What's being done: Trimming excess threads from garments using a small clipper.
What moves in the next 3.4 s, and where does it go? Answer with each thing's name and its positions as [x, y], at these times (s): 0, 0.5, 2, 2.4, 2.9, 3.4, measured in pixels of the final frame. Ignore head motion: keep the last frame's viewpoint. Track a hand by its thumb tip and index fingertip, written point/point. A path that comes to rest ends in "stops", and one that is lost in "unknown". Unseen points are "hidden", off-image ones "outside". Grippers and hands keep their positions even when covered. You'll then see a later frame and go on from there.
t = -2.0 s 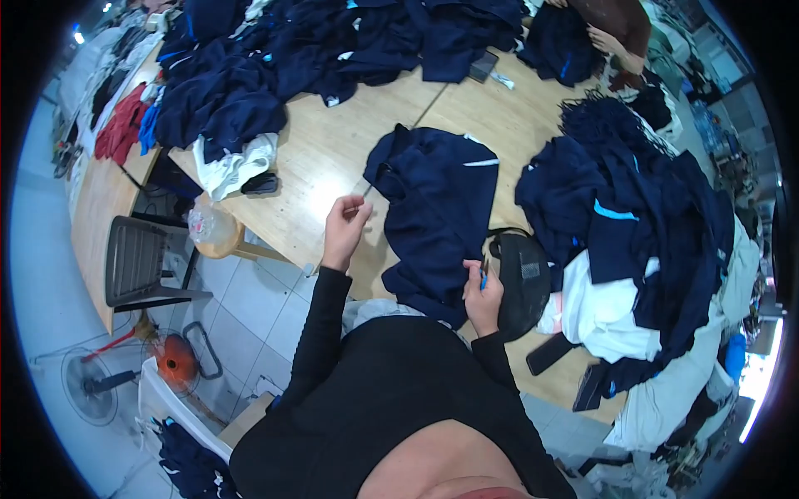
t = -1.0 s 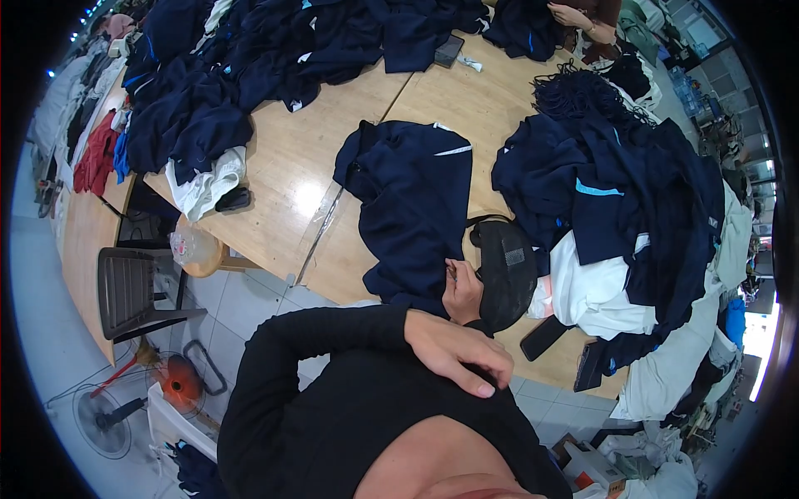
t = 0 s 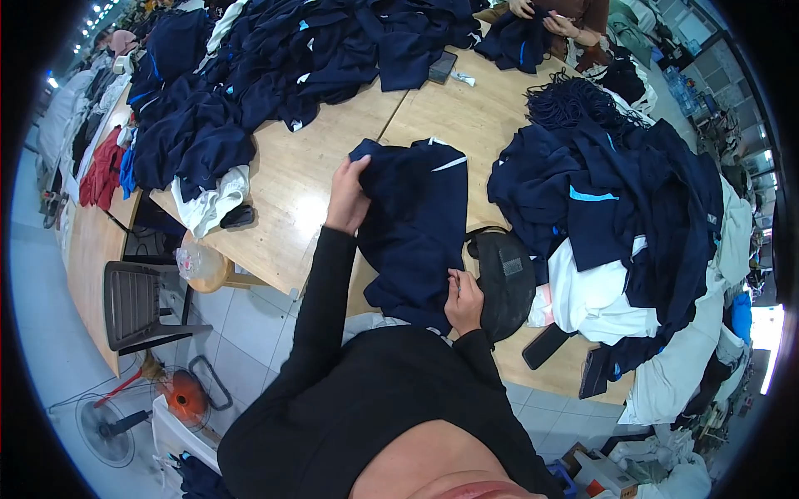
blue thread clipper: [454, 286] [485, 277] [450, 309] [495, 294] [467, 278] [469, 278]
left hand: [368, 158]/[376, 155] [371, 233]/[381, 194] [426, 272]/[406, 211] [432, 273]/[412, 207] [427, 264]/[401, 204] [423, 268]/[396, 204]
right hand: [452, 278]/[453, 272] [474, 267]/[461, 257] [441, 270]/[442, 259] [472, 263]/[475, 264] [445, 275]/[473, 263] [445, 270]/[471, 269]

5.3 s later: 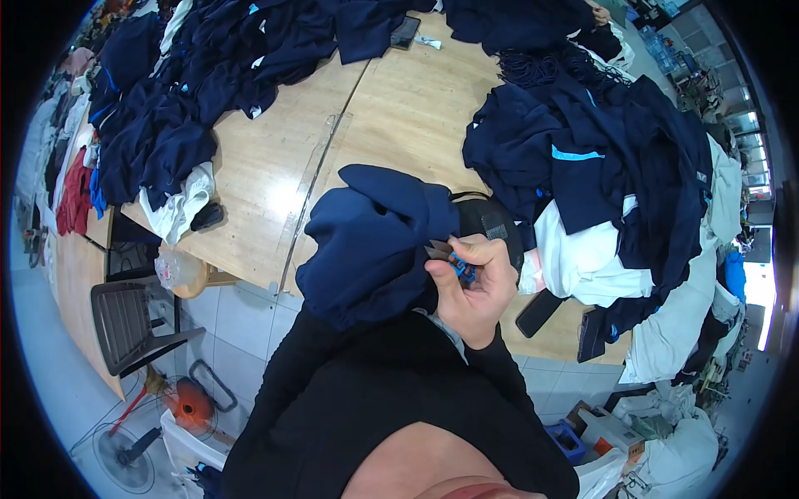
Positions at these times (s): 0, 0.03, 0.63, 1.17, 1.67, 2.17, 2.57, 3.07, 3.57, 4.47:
navy shorts with white stripes: [375, 243] [375, 244] [374, 241] [339, 201] [342, 219] hidden hidden hidden hidden hidden
blue thread clipper: [452, 261] [452, 260] [456, 245] [518, 236] [518, 241] [512, 243] [506, 239] [487, 251] [478, 269] [483, 268]
left hand: [417, 283]/[425, 220] [415, 283]/[424, 220] [416, 266]/[418, 211] [350, 259]/[350, 207] [345, 239]/[340, 195] unknown
right hand: [418, 265]/[452, 250] [419, 264]/[452, 249] [426, 244]/[458, 237] [487, 238]/[512, 232] [509, 248]/[520, 244] [500, 250]/[511, 245] [498, 249]/[505, 245] [474, 257]/[486, 247] [453, 271]/[475, 253] [462, 268]/[479, 256]

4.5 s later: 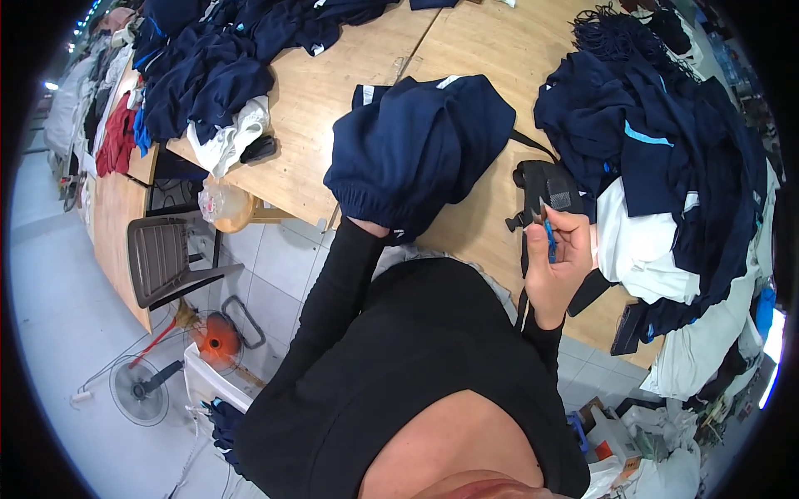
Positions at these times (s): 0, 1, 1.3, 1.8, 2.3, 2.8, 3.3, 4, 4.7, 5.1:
navy shorts with white stripes: hidden [430, 147] [433, 146] [438, 141] [446, 147] [447, 149] [444, 146] [461, 158] stops
blue thread clipper: [548, 230] [485, 221] [509, 205] [543, 234] [522, 241] [517, 239] [553, 232] [498, 199] [467, 204] [465, 204]
right hand: [527, 226]/[545, 216] [478, 210]/[476, 202] [487, 191]/[495, 194] [523, 209]/[522, 212] [492, 236]/[517, 224] [487, 235]/[511, 223] [524, 227]/[542, 213] [490, 194]/[501, 196] [453, 204]/[465, 205] [454, 204]/[467, 205]

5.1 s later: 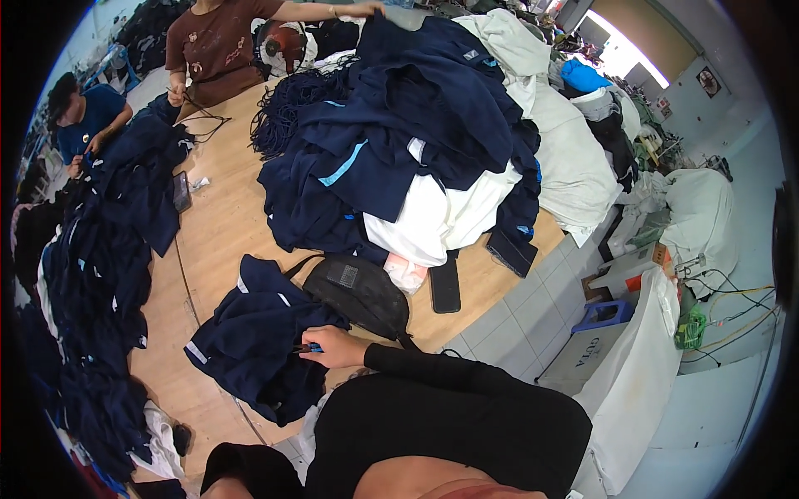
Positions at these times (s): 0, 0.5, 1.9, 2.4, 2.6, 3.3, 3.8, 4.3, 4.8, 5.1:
navy shorts with white stripes: [260, 339] [260, 339] [266, 340] [251, 369] [249, 371] [256, 350] [248, 349] [253, 347] stops
blue thread clipper: [308, 348] [306, 351] [343, 281] [371, 248] [375, 247] [329, 299] [352, 328] [376, 279] [346, 327] [360, 314]
right hand: [303, 356]/[310, 347] [304, 356]/[309, 347] [337, 297]/[336, 294] [368, 260]/[362, 268] [372, 255]/[368, 264] [329, 313]/[326, 315] [324, 336]/[308, 320] [347, 278]/[343, 267] [321, 326]/[321, 329] [331, 316]/[336, 327]

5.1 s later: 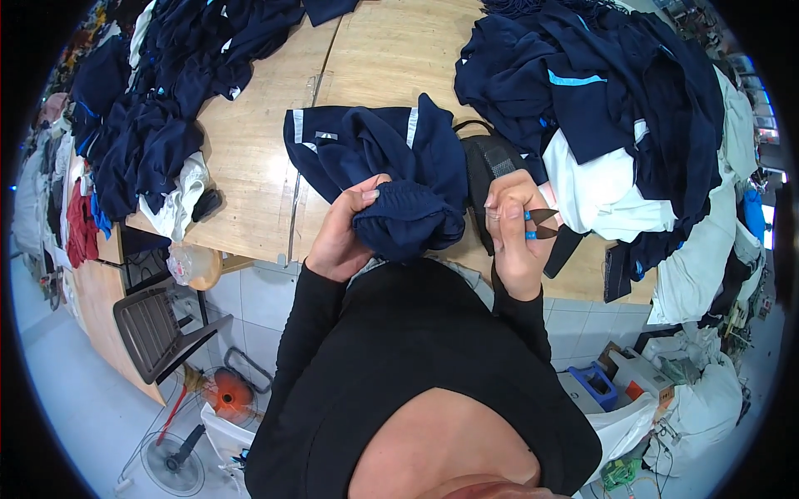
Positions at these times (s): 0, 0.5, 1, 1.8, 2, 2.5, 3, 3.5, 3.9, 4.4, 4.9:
blue thread clipper: [533, 225] [526, 209] [471, 218] [507, 226] [533, 213] [543, 215] [495, 202] [509, 207] [521, 195] [480, 237] [465, 233]
left hand: [374, 188]/[390, 194] [347, 182]/[376, 175] [367, 183]/[386, 184] [383, 198]/[390, 194] [401, 244]/[405, 188] [403, 247]/[393, 170] [412, 233]/[395, 155] [415, 212]/[421, 190] [432, 229]/[430, 218] [419, 223]/[416, 212] [416, 232]/[415, 217]
right hand: [506, 201]/[496, 215] [483, 192]/[485, 187] [441, 208]/[436, 215] [474, 202]/[471, 206] [509, 193]/[495, 200] [499, 180]/[502, 170] [466, 182]/[466, 191] [479, 190]/[471, 197] [491, 175]/[481, 180] [456, 237]/[469, 222] [438, 234]/[456, 223]

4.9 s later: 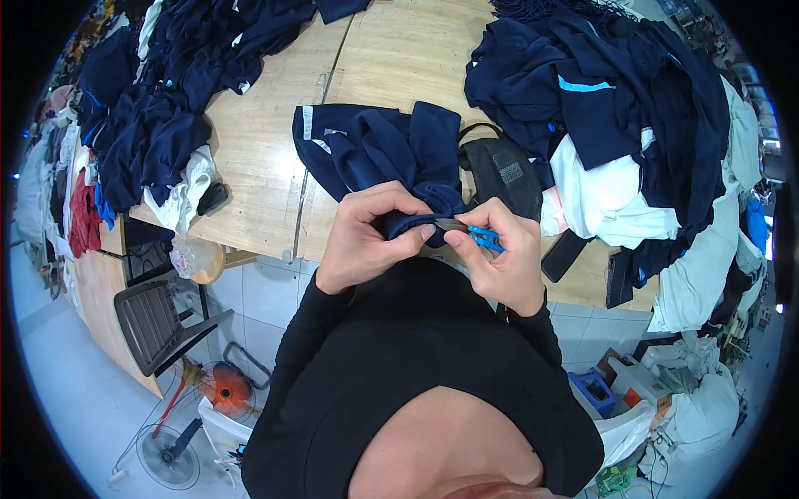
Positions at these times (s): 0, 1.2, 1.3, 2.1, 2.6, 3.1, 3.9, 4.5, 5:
blue thread clipper: [473, 233] [510, 212] [512, 207] [500, 207] [507, 213] [528, 186] [469, 238] [487, 208] [497, 221]
left hand: [425, 231]/[424, 216] [420, 221]/[429, 198] [419, 222]/[428, 199] [421, 220]/[433, 193] [449, 237]/[444, 223] [441, 231]/[424, 223] [427, 236]/[416, 228] [432, 239]/[421, 229] [406, 224]/[406, 191]
right hand: [447, 233]/[465, 224] [473, 199]/[479, 197] [483, 194]/[490, 195] [476, 201]/[464, 206] [483, 204]/[470, 214] [504, 171]/[492, 176] [444, 238]/[456, 235] [486, 194]/[472, 190] [459, 209]/[470, 199]

